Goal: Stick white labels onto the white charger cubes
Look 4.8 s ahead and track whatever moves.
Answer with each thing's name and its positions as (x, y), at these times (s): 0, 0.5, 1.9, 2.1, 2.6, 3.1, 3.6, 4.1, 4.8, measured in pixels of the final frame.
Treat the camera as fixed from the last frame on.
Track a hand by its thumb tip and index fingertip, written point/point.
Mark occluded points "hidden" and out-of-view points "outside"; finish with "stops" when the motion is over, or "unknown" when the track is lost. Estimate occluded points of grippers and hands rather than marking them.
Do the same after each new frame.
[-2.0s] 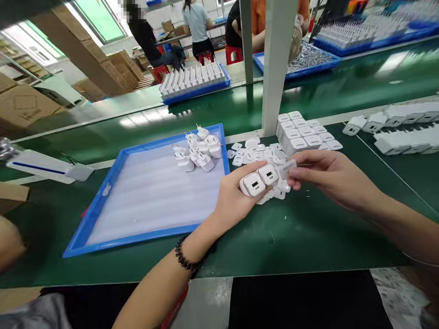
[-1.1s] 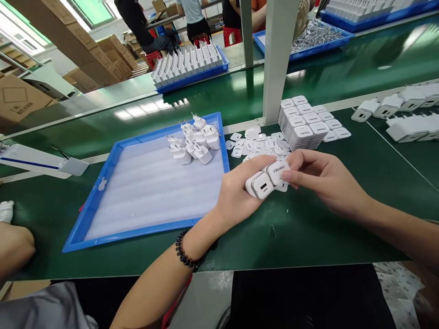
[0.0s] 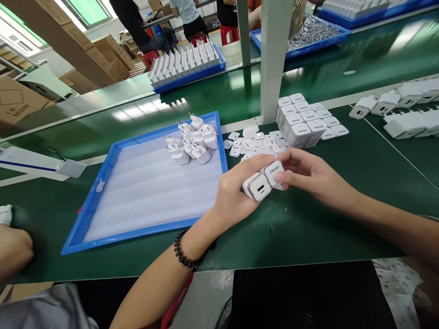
pair of white charger cubes: (265, 182) (268, 188) (259, 173) (259, 173) (262, 174) (265, 176) (267, 179) (268, 183) (269, 183)
white printed label: (275, 174) (281, 179) (268, 165) (268, 165) (271, 168) (274, 170) hidden hidden hidden
white printed label: hidden hidden (284, 158) (288, 148) (294, 155) (291, 169) (279, 180) (272, 186) (272, 186)
left hand: (277, 185)/(278, 162) (282, 193)/(289, 168) (275, 179)/(267, 156) (274, 180)/(268, 157) (276, 181)/(273, 160) (276, 182)/(274, 162) (272, 183)/(276, 165) (277, 183)/(281, 170) (276, 183)/(281, 169)
right hand: (269, 182)/(279, 172) (277, 178)/(286, 176) (279, 161)/(279, 167) (286, 147)/(284, 154) (279, 165)/(285, 162) (282, 173)/(287, 170) (279, 187)/(285, 189) (272, 186)/(280, 195) (271, 185)/(281, 195)

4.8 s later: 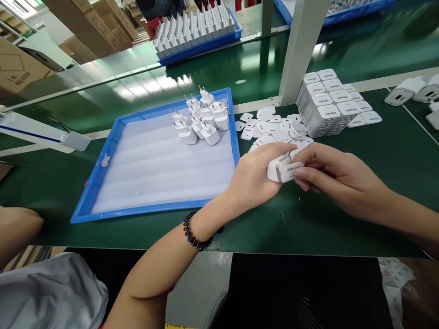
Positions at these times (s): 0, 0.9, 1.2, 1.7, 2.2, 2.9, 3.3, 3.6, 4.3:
pair of white charger cubes: (285, 168) (286, 170) (286, 170) (287, 174) (287, 173) (290, 170) (294, 178) (294, 179) (292, 170)
white printed label: hidden hidden hidden hidden hidden (303, 165) (310, 168) (313, 169) (306, 168)
white printed label: (292, 171) (290, 172) (290, 172) (291, 174) (290, 174) (287, 172) (290, 183) (289, 182) (284, 170)
left hand: (294, 169)/(302, 154) (287, 171)/(301, 156) (288, 171)/(301, 155) (291, 172)/(303, 157) (289, 171)/(303, 158) (300, 174)/(306, 158) (297, 179)/(314, 167) (309, 182)/(320, 167) (309, 189)/(307, 161)
right hand: (292, 170)/(300, 181) (289, 176)/(306, 167) (288, 175)/(306, 163) (287, 175)/(308, 164) (285, 174)/(308, 167) (288, 175)/(300, 151) (282, 177)/(275, 160) (290, 175)/(277, 154) (309, 138)/(277, 145)

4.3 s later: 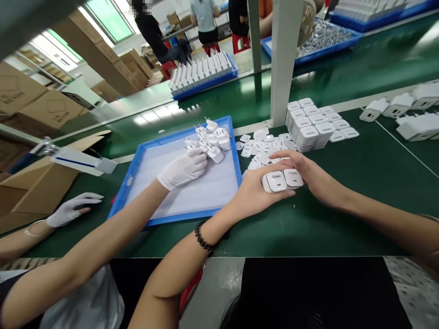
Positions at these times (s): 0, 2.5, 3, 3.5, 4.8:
pair of white charger cubes: hidden (375, 107) (260, 144) (274, 149) (287, 158)
left hand: (297, 195)/(294, 172) (374, 140)/(378, 94) (271, 136)/(258, 131) unknown
right hand: (288, 156)/(269, 161) (298, 133)/(291, 119) (285, 142)/(286, 143) (286, 158)/(285, 146) (305, 161)/(291, 145)

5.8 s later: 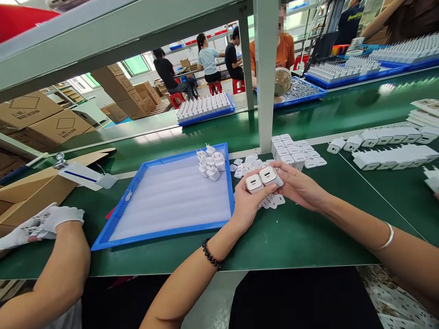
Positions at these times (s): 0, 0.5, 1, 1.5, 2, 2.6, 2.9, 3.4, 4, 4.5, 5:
pair of white charger cubes: (262, 179) (247, 172) (251, 173) (258, 178) (264, 182) (268, 184) stops
white printed label: hidden (292, 190) (284, 173) (283, 173) (275, 178) (275, 182) stops
left hand: (279, 186)/(266, 172) (262, 170)/(253, 166) (268, 178)/(253, 167) (272, 183)/(263, 170) (274, 185)/(269, 172) (278, 188)/(274, 175) (278, 189)/(274, 176) stops
right hand: (275, 169)/(269, 170) (290, 191)/(293, 185) (281, 174)/(275, 178) (276, 176)/(277, 173) (274, 175)/(282, 181) (275, 177)/(282, 185) (275, 177)/(282, 184) (273, 179)/(282, 185) (274, 181)/(284, 186) (273, 182)/(288, 186) (274, 182)/(289, 186)

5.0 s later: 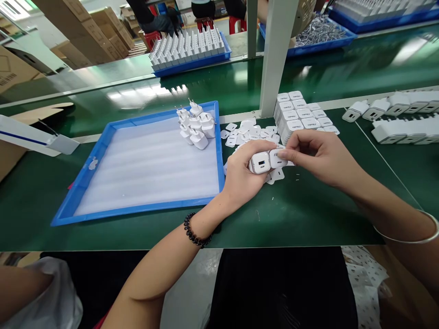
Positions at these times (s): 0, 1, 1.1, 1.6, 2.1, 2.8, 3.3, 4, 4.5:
pair of white charger cubes: (268, 161) (267, 160) (267, 160) (268, 161) (268, 161) (266, 158) (247, 143) (256, 150) (267, 167)
white printed label: (278, 158) (277, 157) (277, 157) (277, 158) (280, 159) (277, 156) (256, 137) (265, 146) hidden
white printed label: hidden hidden hidden hidden hidden hidden hidden (275, 157) (270, 166)
left hand: (278, 163)/(278, 151) (278, 163)/(277, 150) (278, 163)/(277, 150) (280, 165)/(278, 152) (277, 168)/(279, 153) (279, 168)/(278, 150) (269, 153)/(253, 134) (269, 158)/(263, 141) (273, 162)/(283, 155)
right hand: (274, 155)/(293, 161) (275, 155)/(292, 162) (275, 154)/(292, 161) (273, 155)/(294, 162) (266, 178)/(259, 154) (269, 159)/(259, 157) (277, 181)/(276, 170) (275, 160)/(278, 164) (270, 169)/(281, 173)

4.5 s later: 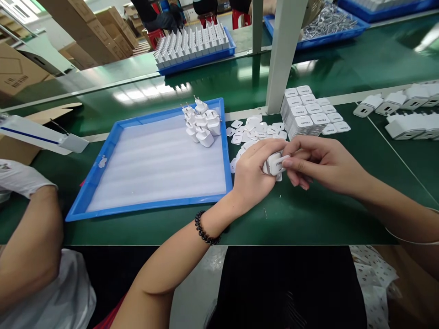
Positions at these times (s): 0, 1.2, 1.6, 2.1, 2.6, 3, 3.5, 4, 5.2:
pair of white charger cubes: (275, 164) (276, 163) (277, 164) (277, 166) (277, 165) (281, 160) (287, 167) (291, 174) (187, 130)
white printed label: hidden hidden hidden hidden hidden (292, 158) (300, 165) (305, 169) hidden
white printed label: (280, 163) (277, 163) (278, 164) (277, 166) (275, 165) (273, 161) (278, 169) (283, 173) hidden
left hand: (282, 159)/(293, 151) (284, 158)/(292, 152) (281, 159)/(291, 153) (281, 161)/(291, 154) (281, 161)/(292, 154) (277, 165)/(286, 148) (300, 170)/(302, 159) (298, 171)/(312, 169) (197, 137)/(190, 126)
right hand: (280, 166)/(291, 169) (275, 163)/(289, 166) (274, 167)/(292, 168) (272, 169)/(295, 169) (274, 165)/(291, 156) (276, 167)/(275, 151) (274, 175)/(274, 157) (272, 175)/(286, 163) (282, 143)/(274, 141)

